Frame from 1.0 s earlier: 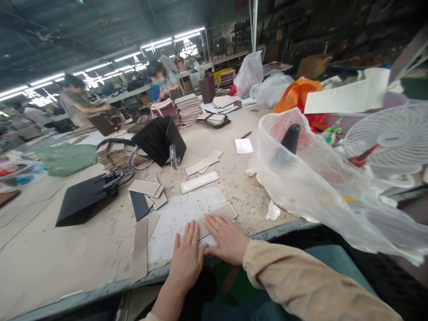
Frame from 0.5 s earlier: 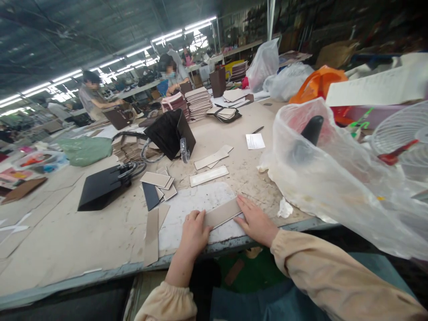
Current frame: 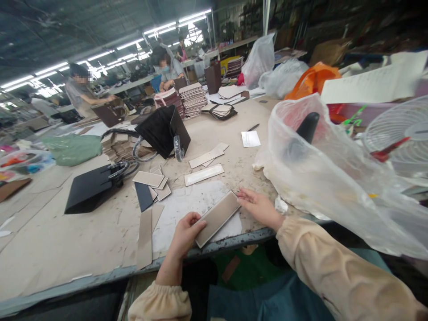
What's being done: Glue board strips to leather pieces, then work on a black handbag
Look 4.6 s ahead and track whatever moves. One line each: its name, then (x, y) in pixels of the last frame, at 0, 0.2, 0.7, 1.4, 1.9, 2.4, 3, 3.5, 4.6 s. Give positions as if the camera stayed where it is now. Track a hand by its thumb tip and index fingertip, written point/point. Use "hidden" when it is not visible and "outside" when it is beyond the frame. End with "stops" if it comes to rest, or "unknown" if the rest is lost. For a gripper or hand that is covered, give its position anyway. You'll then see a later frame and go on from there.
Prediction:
tan leather piece on board backing: (218, 218) (221, 219) (228, 221) (235, 231) (230, 224) (231, 228) (214, 222) (191, 206) (155, 183)
tan leather strip: (145, 238) (145, 238) (145, 238) (145, 238) (145, 238) (145, 238) (145, 238) (145, 238) (160, 238)
left hand: (206, 222)/(201, 222) (208, 220)/(203, 223) (221, 228)/(220, 222) (231, 228)/(231, 236) (225, 223)/(222, 235) (228, 226)/(229, 234) (206, 221)/(205, 226) unknown
right hand: (240, 199)/(236, 188) (242, 194)/(237, 196) (243, 196)/(247, 205) (243, 195)/(252, 208) (243, 197)/(247, 207) (241, 198)/(246, 208) (241, 197)/(236, 198) (234, 206)/(231, 200) (229, 212)/(226, 202)

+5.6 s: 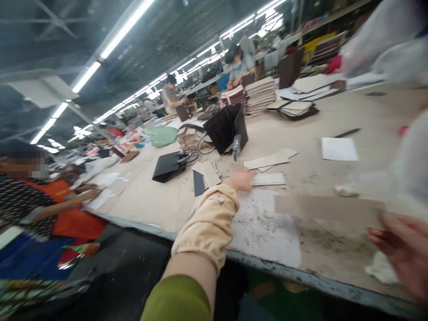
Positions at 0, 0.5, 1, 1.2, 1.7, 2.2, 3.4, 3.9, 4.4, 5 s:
tan leather strip: hidden hidden (299, 221) (291, 226) (269, 226) stops
white glue-coated board strip: (265, 179) (254, 204) (267, 239) (269, 235) stops
left hand: (250, 187)/(256, 174) (253, 211)/(260, 195) (243, 231)/(243, 210) (226, 226)/(230, 221) (234, 233)/(240, 232) stops

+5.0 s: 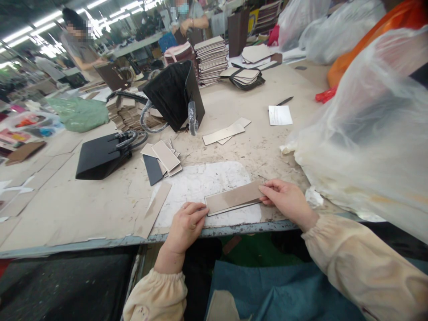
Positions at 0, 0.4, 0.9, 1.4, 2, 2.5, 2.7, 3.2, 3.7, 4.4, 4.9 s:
left hand: (203, 215)/(210, 211) (204, 215)/(210, 211) (204, 216)/(211, 212) (204, 216)/(211, 211) (205, 216)/(211, 212) (206, 216)/(211, 212) (205, 215)/(211, 212) (206, 217)/(210, 211) (206, 216)/(211, 211) (274, 232)/(261, 198) (265, 223)/(258, 197)
right hand: (260, 188)/(260, 189) (261, 188)/(261, 189) (260, 189)/(261, 190) (260, 188)/(261, 190) (261, 189)/(261, 193) (263, 189)/(264, 194) (263, 189)/(263, 191) (261, 190)/(264, 192) (261, 190)/(267, 193) (261, 191)/(262, 187) (269, 187)/(265, 184)

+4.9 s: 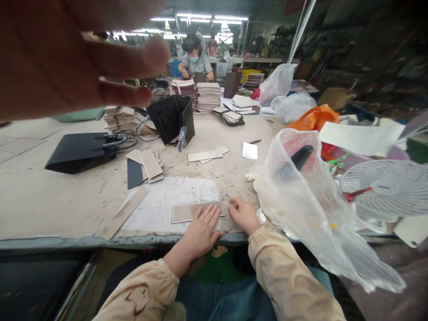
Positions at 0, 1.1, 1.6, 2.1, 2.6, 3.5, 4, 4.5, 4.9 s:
tan leather strip: (198, 211) (198, 211) (197, 212) (198, 212) (198, 211) (205, 211) (212, 213) (221, 216) (217, 217)
white glue-coated board strip: (198, 212) (198, 212) (197, 212) (198, 213) (198, 212) (205, 212) (213, 214) (221, 217) (218, 218)
left hand: (222, 233)/(221, 212) (218, 233)/(219, 213) (212, 233)/(213, 213) (203, 233)/(203, 212) (187, 224)/(188, 211) (193, 213)/(193, 216) (201, 216)/(200, 219) (204, 222)/(211, 229) (204, 230)/(208, 232)
right hand: (231, 205)/(229, 202) (228, 214)/(224, 203) (228, 215)/(225, 202) (228, 215)/(225, 202) (228, 215)/(225, 202) (233, 193)/(229, 191) (232, 198)/(231, 205) (236, 197)/(234, 199) (235, 195)/(231, 197)

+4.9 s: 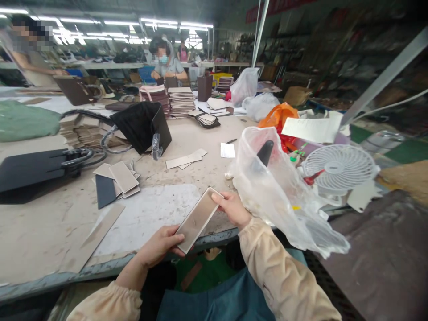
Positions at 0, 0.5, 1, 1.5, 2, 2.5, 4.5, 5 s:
tan leather strip: (199, 220) (198, 228) (200, 233) (201, 227) (193, 214) (194, 215) (105, 188) (105, 188)
white glue-coated board strip: (199, 221) (199, 229) (201, 233) (203, 227) (194, 214) (195, 216) (105, 189) (105, 189)
cream board strip: (184, 160) (184, 160) (184, 160) (184, 160) (184, 160) (184, 160) (189, 158) (184, 178)
left hand: (186, 236)/(192, 238) (197, 229)/(199, 235) (200, 233)/(194, 242) (196, 238)/(196, 238) (190, 226)/(194, 218) (191, 227)/(195, 219) (191, 165)/(186, 159) (184, 174)/(182, 168)
right hand: (213, 195)/(210, 198) (207, 204)/(208, 209) (208, 204)/(210, 213) (210, 200)/(210, 206) (194, 219)/(192, 213) (196, 215)/(197, 217) (183, 263)/(177, 269) (191, 257)/(183, 258)

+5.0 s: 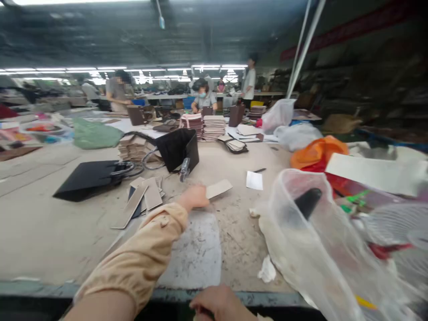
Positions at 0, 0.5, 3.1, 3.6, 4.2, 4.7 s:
cream board strip: (205, 206) (208, 239) (213, 254) (209, 255) (210, 255) (209, 261)
yellow-handled glue brush: (364, 303) (364, 303) (412, 299) (399, 302) (402, 299) outside
left hand: (206, 201)/(205, 194) (201, 244)/(206, 227) (196, 261)/(194, 246) (188, 263)/(187, 252) (188, 262)/(188, 252) (184, 267)/(187, 261)

